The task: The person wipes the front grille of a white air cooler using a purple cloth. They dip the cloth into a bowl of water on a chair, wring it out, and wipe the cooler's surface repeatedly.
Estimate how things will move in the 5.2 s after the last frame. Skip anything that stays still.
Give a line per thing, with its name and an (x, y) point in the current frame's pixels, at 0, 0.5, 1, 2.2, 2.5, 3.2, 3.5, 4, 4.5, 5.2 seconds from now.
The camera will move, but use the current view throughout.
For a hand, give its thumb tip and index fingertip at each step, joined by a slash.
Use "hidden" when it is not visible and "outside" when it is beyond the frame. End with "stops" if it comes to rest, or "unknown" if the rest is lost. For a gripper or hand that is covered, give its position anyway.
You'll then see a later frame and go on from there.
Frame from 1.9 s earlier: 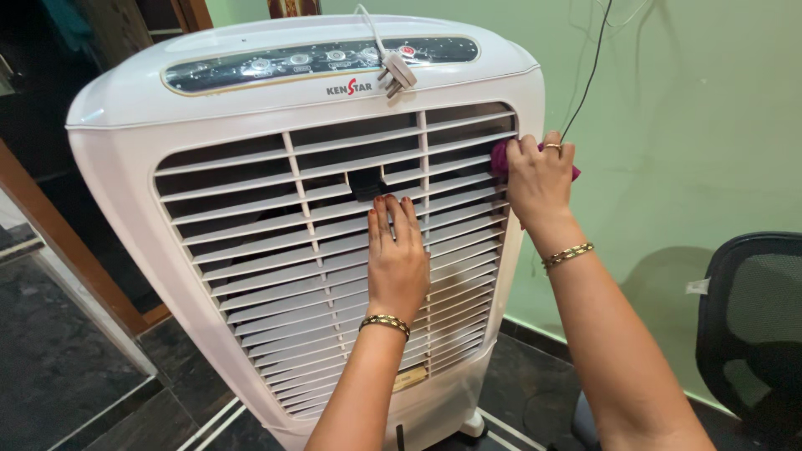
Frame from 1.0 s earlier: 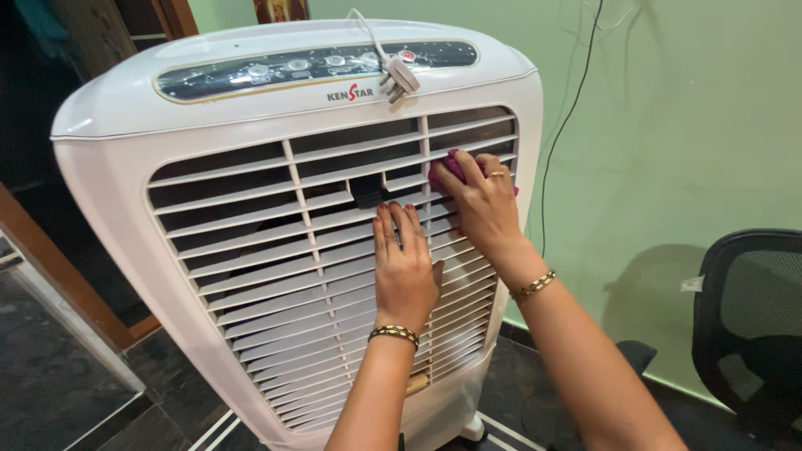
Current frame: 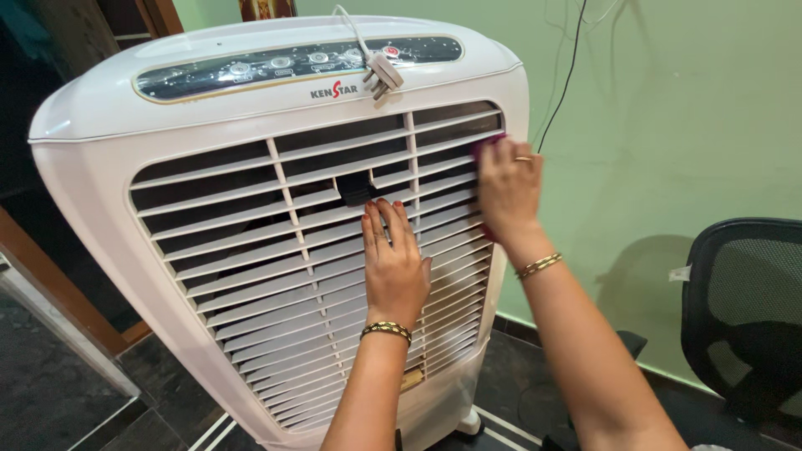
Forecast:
purple cloth: (486, 157) (490, 191) (453, 218) (471, 204) (501, 188) (507, 173) (514, 231) (497, 212) (447, 238) (411, 219)
left hand: (427, 257)/(392, 204) (433, 258)/(391, 204) (422, 257)/(391, 206) (412, 253)/(393, 206) (416, 254)/(393, 207) (408, 253)/(393, 207) (409, 252)/(394, 208) (408, 251)/(393, 208) (416, 254)/(397, 207) (339, 278)/(322, 240)
right hand: (491, 164)/(489, 146) (488, 170)/(485, 147) (460, 202)/(437, 187) (483, 205)/(466, 188) (515, 205)/(498, 182) (507, 189)/(504, 180) (513, 185)/(505, 175) (502, 189)/(501, 166) (446, 210)/(435, 187) (423, 208)/(413, 186)

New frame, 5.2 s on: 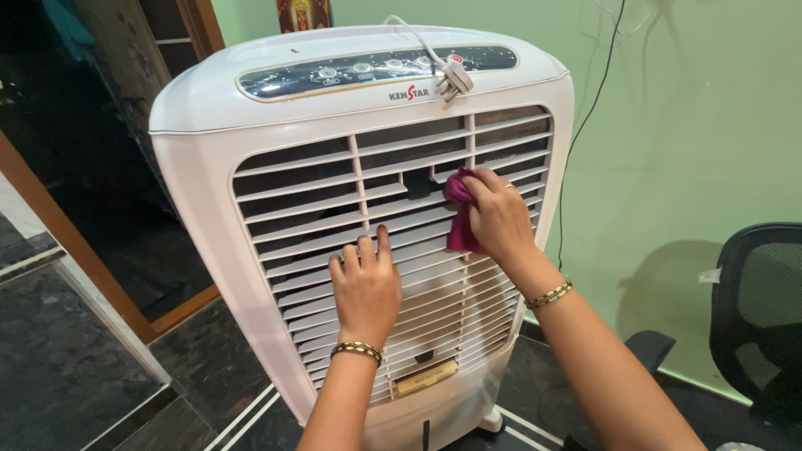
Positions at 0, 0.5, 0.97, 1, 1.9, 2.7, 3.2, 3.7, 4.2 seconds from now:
purple cloth: (461, 212) (463, 220) (463, 246) (461, 244) (425, 245) (402, 251) (408, 260) (425, 258) (468, 238)
left hand: (392, 264)/(379, 228) (396, 270)/(385, 228) (401, 273)/(388, 227) (401, 272)/(388, 227) (378, 269)/(380, 225) (391, 267)/(383, 225) (385, 270)/(383, 223) (373, 272)/(381, 221) (380, 274)/(381, 223)
right hand: (473, 202)/(465, 180) (474, 212)/(470, 188) (460, 202)/(466, 192) (459, 202)/(466, 192) (434, 211)/(424, 202) (398, 221)/(393, 202) (394, 223)/(379, 208) (431, 227)/(409, 213) (471, 204)/(465, 180)

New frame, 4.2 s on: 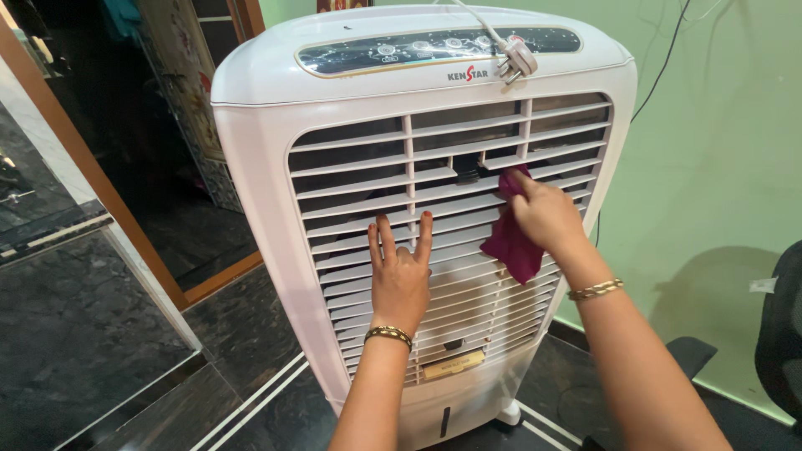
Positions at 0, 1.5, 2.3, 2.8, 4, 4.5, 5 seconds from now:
purple cloth: (511, 232) (525, 270) (508, 198) (508, 201) (504, 218) (465, 231) (445, 238)
left hand: (420, 262)/(426, 210) (421, 263)/(425, 209) (424, 263)/(426, 208) (426, 264)/(426, 210) (444, 271)/(430, 208) (444, 273)/(430, 208) (441, 263)/(428, 210)
right hand: (518, 196)/(513, 170) (557, 221)/(546, 215) (512, 182)/(515, 158) (517, 199)/(505, 170) (510, 192)/(499, 171) (467, 199)/(467, 184) (429, 199)/(424, 188)

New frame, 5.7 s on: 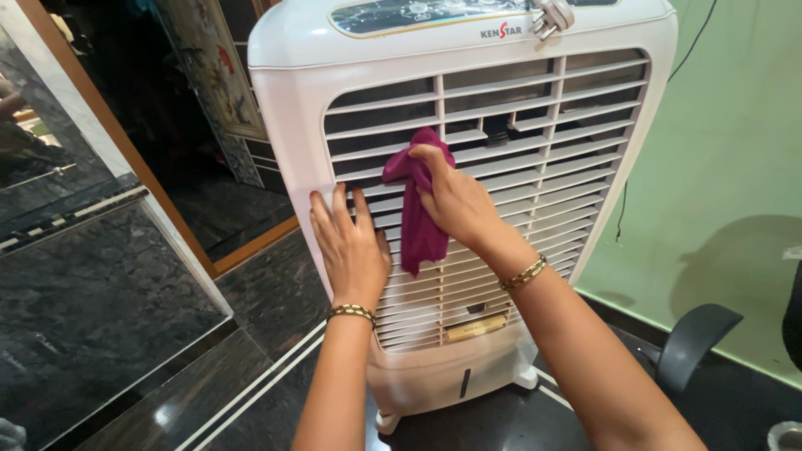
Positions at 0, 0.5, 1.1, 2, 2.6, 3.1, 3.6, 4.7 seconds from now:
purple cloth: (419, 203) (432, 207) (420, 207) (437, 210) (433, 205) (428, 208) (397, 205) (385, 192)
left hand: (381, 235)/(357, 190) (361, 234)/(360, 194) (366, 237)/(363, 193) (377, 239)/(363, 195) (377, 241)/(365, 196) (380, 240)/(366, 195) (378, 238)/(366, 193) (382, 241)/(377, 204)
right hand: (421, 188)/(420, 151) (432, 183)/(437, 170) (433, 178)/(417, 162) (445, 184)/(443, 144) (437, 189)/(438, 155) (441, 181)/(437, 169) (392, 185)/(381, 169) (381, 194)/(367, 177)

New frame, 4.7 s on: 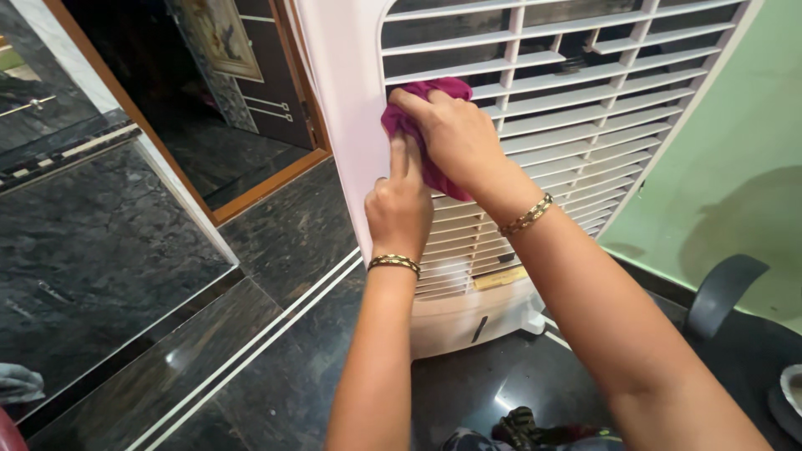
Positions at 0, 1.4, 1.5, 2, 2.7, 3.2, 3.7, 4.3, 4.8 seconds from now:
purple cloth: (420, 119) (424, 98) (425, 99) (460, 94) (407, 93) (456, 104) (492, 120) (455, 148) (369, 154)
left hand: (411, 179)/(407, 134) (418, 181)/(408, 143) (414, 182)/(409, 143) (418, 192)/(405, 131) (415, 185)/(408, 148) (394, 184)/(398, 127) (391, 185)/(395, 126) (403, 169)/(318, 144) (388, 169)/(301, 157)
right hand: (415, 121)/(398, 99) (409, 131)/(395, 106) (416, 133)/(402, 107) (445, 129)/(436, 99) (397, 123)/(395, 107) (451, 122)/(453, 101) (489, 119)/(493, 109) (467, 170)/(447, 137) (381, 154)/(366, 131)

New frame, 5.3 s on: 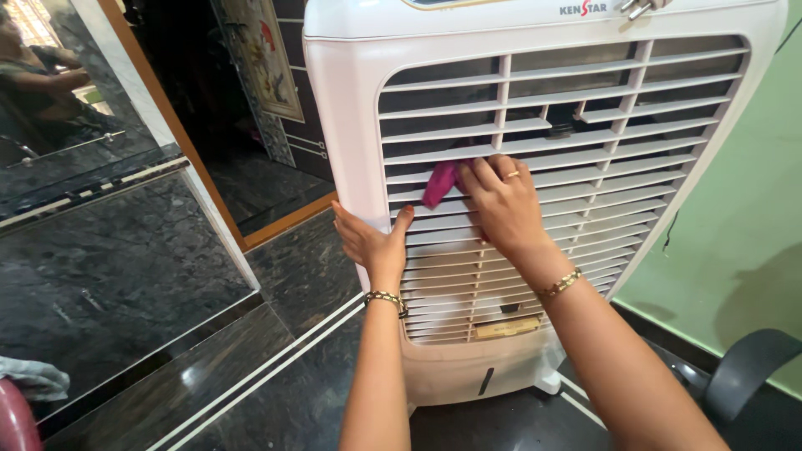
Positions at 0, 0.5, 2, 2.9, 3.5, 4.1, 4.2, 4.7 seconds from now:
purple cloth: (449, 180) (390, 194) (436, 196) (534, 273) (437, 221) (444, 219) (448, 213) (432, 224)
right hand: (471, 199)/(461, 168) (408, 206)/(394, 168) (444, 198)/(431, 167) (529, 214)/(530, 203) (441, 211)/(436, 181) (453, 194)/(450, 165) (459, 195)/(452, 166) (417, 204)/(432, 167)

